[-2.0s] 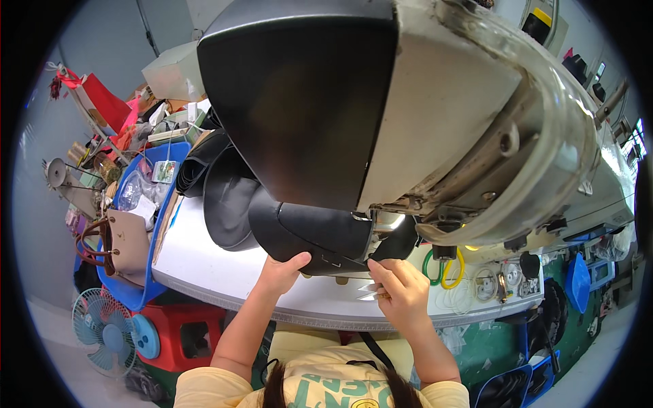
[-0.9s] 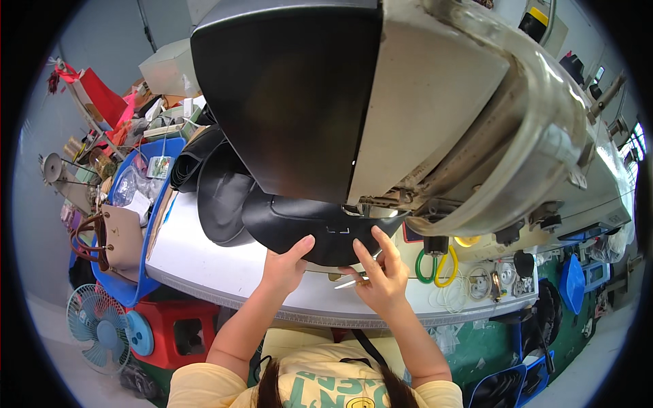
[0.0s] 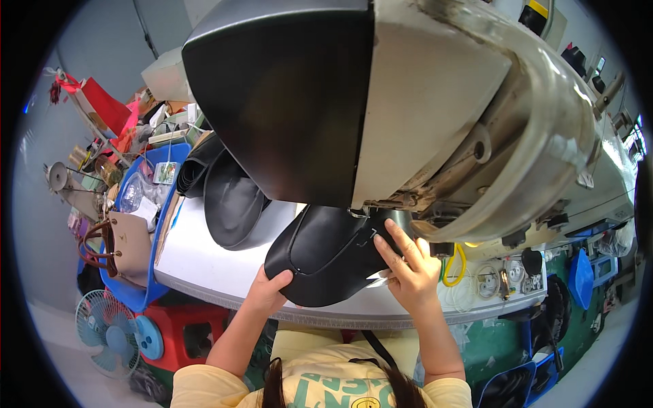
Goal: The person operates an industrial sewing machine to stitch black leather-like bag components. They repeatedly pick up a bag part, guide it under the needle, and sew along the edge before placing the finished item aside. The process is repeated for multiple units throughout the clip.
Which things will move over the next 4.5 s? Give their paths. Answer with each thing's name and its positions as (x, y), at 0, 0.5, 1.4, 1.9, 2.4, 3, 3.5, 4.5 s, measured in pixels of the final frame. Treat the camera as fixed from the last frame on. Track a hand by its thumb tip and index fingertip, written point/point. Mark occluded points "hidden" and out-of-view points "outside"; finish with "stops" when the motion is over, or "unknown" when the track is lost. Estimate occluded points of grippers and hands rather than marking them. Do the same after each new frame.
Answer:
black leather bag piece: (329, 253) (341, 259) (350, 238) (306, 225) (278, 252) (220, 229) (230, 209) (230, 209)
black leather bag piece: (198, 165) (198, 165) (198, 165) (198, 165) (198, 165) (198, 165) (195, 162) (314, 258)
small thread snips: (382, 277) (407, 262) (410, 243) (348, 267) (302, 235) (333, 262) (341, 265) (372, 264)
left hand: (288, 273)/(299, 252) (325, 301)/(334, 292) (364, 282)/(378, 244) (279, 216)/(280, 206) (265, 262)/(274, 253) (199, 239)/(202, 233) (192, 193)/(189, 189) (333, 326)/(326, 323)
right hand: (395, 263)/(378, 237) (416, 252)/(389, 226) (419, 241)/(401, 211) (334, 272)/(341, 246) (296, 233)/(303, 229) (320, 263)/(326, 261) (327, 268)/(336, 263) (333, 271)/(345, 246)

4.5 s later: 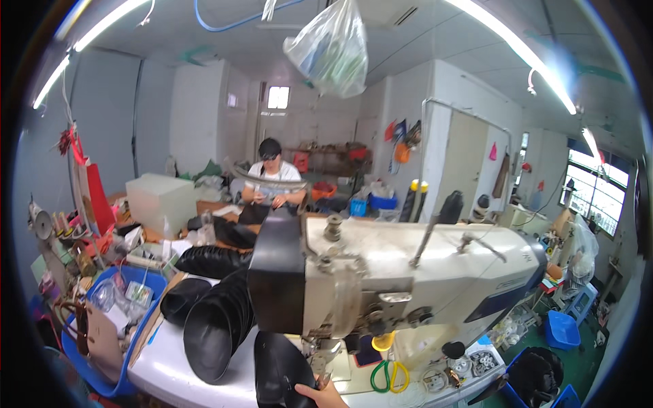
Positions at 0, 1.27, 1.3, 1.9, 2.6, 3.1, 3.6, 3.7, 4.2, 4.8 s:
black leather bag piece: (281, 372) (325, 367) (327, 368) (319, 358) (317, 359) (317, 360) (317, 359) (317, 358) (319, 358) (285, 357)
small thread snips: (324, 381) (362, 363) (364, 363) (326, 381) (325, 382) (326, 384) (329, 378) (333, 376) (342, 369) (334, 385)
left hand: outside (297, 366)/(306, 355) (299, 364)/(307, 354) (305, 360)/(311, 348) (301, 357)/(309, 348) (302, 356)/(310, 347) (302, 353)/(308, 346) (302, 352)/(307, 345) (304, 360)/(309, 349) (269, 362)/(278, 351)
right hand: (294, 386)/(302, 372) (339, 365)/(343, 368) (340, 364)/(345, 367) (311, 380)/(326, 351) (315, 377)/(324, 347) (319, 376)/(325, 348) (322, 372)/(324, 348) (325, 369)/(325, 348) (344, 361)/(331, 348) (340, 370)/(333, 358)

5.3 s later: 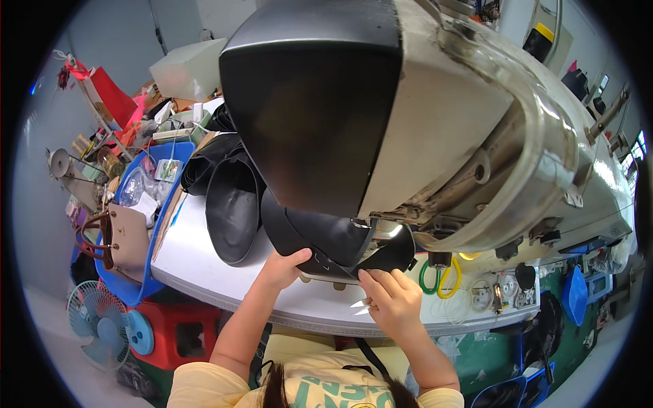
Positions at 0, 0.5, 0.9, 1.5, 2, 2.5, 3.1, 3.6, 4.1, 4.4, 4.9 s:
black leather bag piece: (324, 241) (320, 241) (317, 241) (322, 236) (336, 246) (327, 256) (339, 263) (344, 261) (346, 246) (373, 226) (292, 248)
small thread snips: (367, 304) (389, 299) (395, 287) (359, 290) (373, 287) (379, 283) (407, 266) (415, 248) (412, 248) (428, 289) (311, 253)
left hand: (308, 252)/(313, 231) (314, 267)/(312, 240) (318, 259)/(316, 235) (325, 242)/(320, 223) (301, 249)/(326, 243) (296, 283)/(307, 261) (328, 304)/(331, 293) (342, 301)/(348, 298) (377, 316)/(381, 289) (326, 244)/(336, 219) (258, 254)/(270, 254)
right hand: (370, 288)/(364, 274) (380, 281)/(377, 269) (384, 265)/(384, 255) (363, 275)/(362, 249) (383, 273)/(372, 242) (391, 275)/(374, 247) (412, 258)/(384, 237) (412, 248)/(398, 236) (415, 248)/(398, 222) (404, 265)/(412, 252) (310, 256)/(314, 249)

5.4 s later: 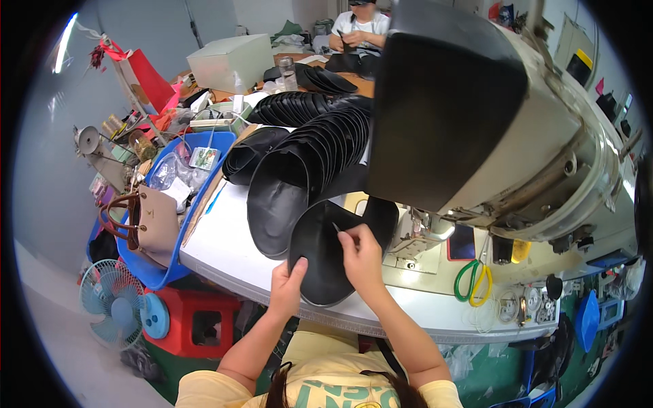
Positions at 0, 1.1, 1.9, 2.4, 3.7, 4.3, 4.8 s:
black leather bag piece: (329, 250) (277, 216) stops
black leather bag piece: (251, 153) (245, 149) (277, 227) (351, 257) (343, 274) (351, 325) (350, 352)
small thread snips: (343, 234) hidden (373, 270) (406, 270) hidden (426, 339) (382, 350)
left hand: (297, 258)/(305, 254) (234, 194)/(231, 186) (283, 302)/(282, 308) (337, 339)/(335, 335) (311, 306)/(321, 294) (330, 324)/(328, 318) (339, 354)/(336, 345)
right hand: (340, 235)/(347, 238) outside (351, 274)/(345, 250) (385, 270)/(381, 256) (350, 316)/(356, 310) (404, 333)/(407, 319) (362, 357)/(364, 341)

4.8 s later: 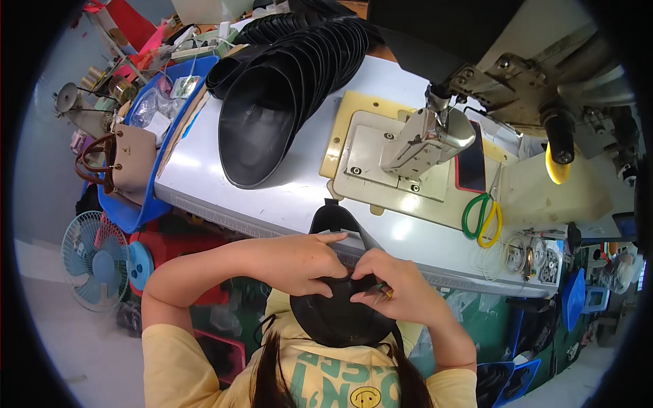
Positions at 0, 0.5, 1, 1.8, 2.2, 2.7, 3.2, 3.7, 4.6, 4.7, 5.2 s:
black leather bag piece: (342, 291) (344, 296) (350, 301) (356, 324) (355, 324) (355, 323) (352, 224) (376, 197) (407, 170) (423, 172) (437, 169)
small thread snips: (382, 291) (384, 297) (390, 314) (406, 306) (393, 316) (399, 308) (467, 253) (469, 236) (472, 202) (484, 194) (482, 190)
left hand: (328, 294)/(325, 282) (355, 278)/(343, 283) (357, 295)/(350, 289) (359, 324)/(347, 314) (355, 316)/(345, 315) (346, 313)/(339, 308) (313, 235)/(304, 238) (302, 209)/(326, 208) (376, 192)/(397, 181) (392, 175)/(418, 162) (397, 156)/(422, 143)
right hand: (357, 299)/(359, 278) (366, 300)/(371, 283) (375, 312)/(379, 285) (375, 316)/(390, 319) (368, 324)/(381, 316) (378, 310)/(384, 307) (436, 248)/(434, 220) (369, 272)/(378, 262) (441, 192)/(438, 189) (455, 179)/(451, 176) (458, 177)/(460, 180)

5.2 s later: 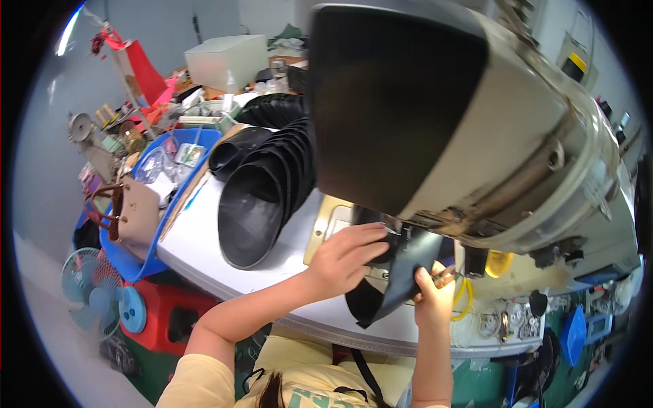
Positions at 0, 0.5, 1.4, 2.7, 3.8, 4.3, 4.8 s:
black leather bag piece: (400, 263) (403, 266) (402, 265) (392, 255) (355, 247) (344, 248) (344, 249)
small thread snips: (444, 275) (436, 275) hidden (432, 280) (372, 325) (403, 318) (412, 307)
left hand: (364, 255)/(383, 246) (371, 247)/(387, 240) (372, 247)/(388, 235) (358, 238)/(358, 226) (328, 253)/(338, 236) (332, 269)/(335, 245) (339, 262)/(339, 239)
right hand: (421, 267)/(425, 268) (423, 258)/(423, 260) (423, 258)/(435, 247) (415, 264)/(415, 242) (385, 305)/(382, 288) (402, 303)/(401, 281) (406, 284)/(409, 271)

